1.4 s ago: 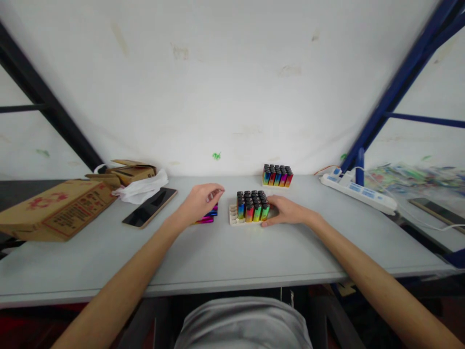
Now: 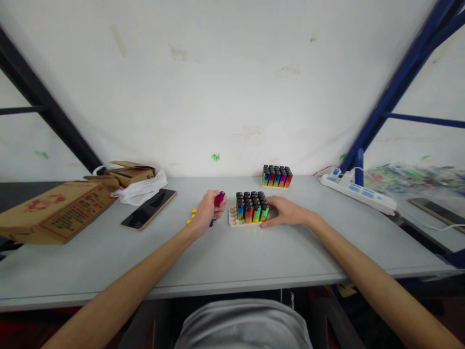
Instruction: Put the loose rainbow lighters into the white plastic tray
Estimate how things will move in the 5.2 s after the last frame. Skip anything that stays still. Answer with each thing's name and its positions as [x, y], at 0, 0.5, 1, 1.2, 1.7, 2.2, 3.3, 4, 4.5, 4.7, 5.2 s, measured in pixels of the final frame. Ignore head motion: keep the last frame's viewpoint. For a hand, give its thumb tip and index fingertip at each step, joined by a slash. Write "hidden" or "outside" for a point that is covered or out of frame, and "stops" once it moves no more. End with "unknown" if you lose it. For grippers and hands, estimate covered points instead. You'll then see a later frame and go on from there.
purple-to-yellow rainbow lighter: [219, 200] [233, 197] [240, 214] stops
magenta-to-yellow rainbow lighter: [208, 211] [208, 211] [208, 211] [208, 211] [208, 211] [215, 191] [224, 201] [231, 202] stops
blue-to-yellow rainbow lighter: [206, 217] [206, 217] [206, 217] [206, 217] [206, 217] [206, 217] [206, 217] [206, 217] [206, 217] [207, 218] [217, 190]
left hand: [222, 192]/[220, 205] [239, 199]/[238, 200] [243, 215]/[243, 210] [244, 218]/[241, 212] [214, 207]/[213, 205] [219, 195]/[219, 185] [228, 190]/[229, 203] [235, 202]/[236, 199] [220, 207]/[221, 204] [212, 217]/[212, 214] [222, 193]/[221, 192]

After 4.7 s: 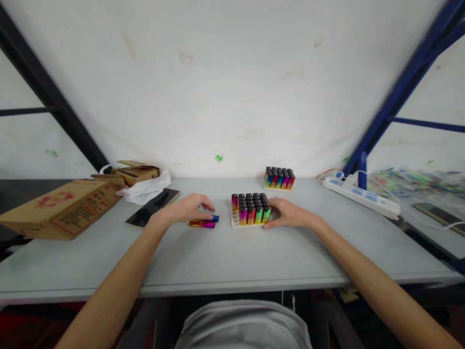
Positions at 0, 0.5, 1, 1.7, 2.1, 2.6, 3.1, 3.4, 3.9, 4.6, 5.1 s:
blue-to-yellow rainbow lighter: [210, 218] [221, 190] [219, 196] [229, 197] [235, 206] stops
pink-to-gold rainbow lighter: [202, 224] [202, 224] [202, 224] [202, 224] [202, 224] [202, 224] [207, 223] [221, 195] [218, 196] [217, 198] [223, 194]
left hand: [214, 217]/[214, 214] [225, 193]/[224, 193] [222, 189]/[222, 199] [232, 197]/[235, 194] [234, 207]/[239, 203] [236, 208]/[238, 192] [213, 229]/[211, 223] [229, 196]/[224, 195] [223, 186]/[222, 202] [220, 192]/[217, 204] [229, 189]/[231, 191]

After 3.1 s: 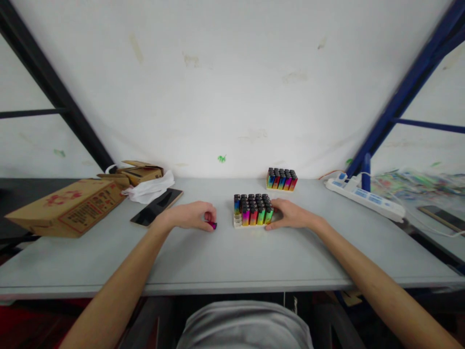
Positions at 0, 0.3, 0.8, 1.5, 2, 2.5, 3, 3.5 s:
pink-to-gold rainbow lighter: [210, 223] [223, 195] [221, 196] [219, 199] [226, 195] [235, 207] stops
left hand: [215, 229]/[213, 223] [231, 196]/[226, 195] [225, 187]/[224, 203] [222, 193]/[220, 204] [231, 190]/[233, 191] [238, 205]/[237, 201] [241, 211]/[244, 203] [242, 224]/[242, 207]

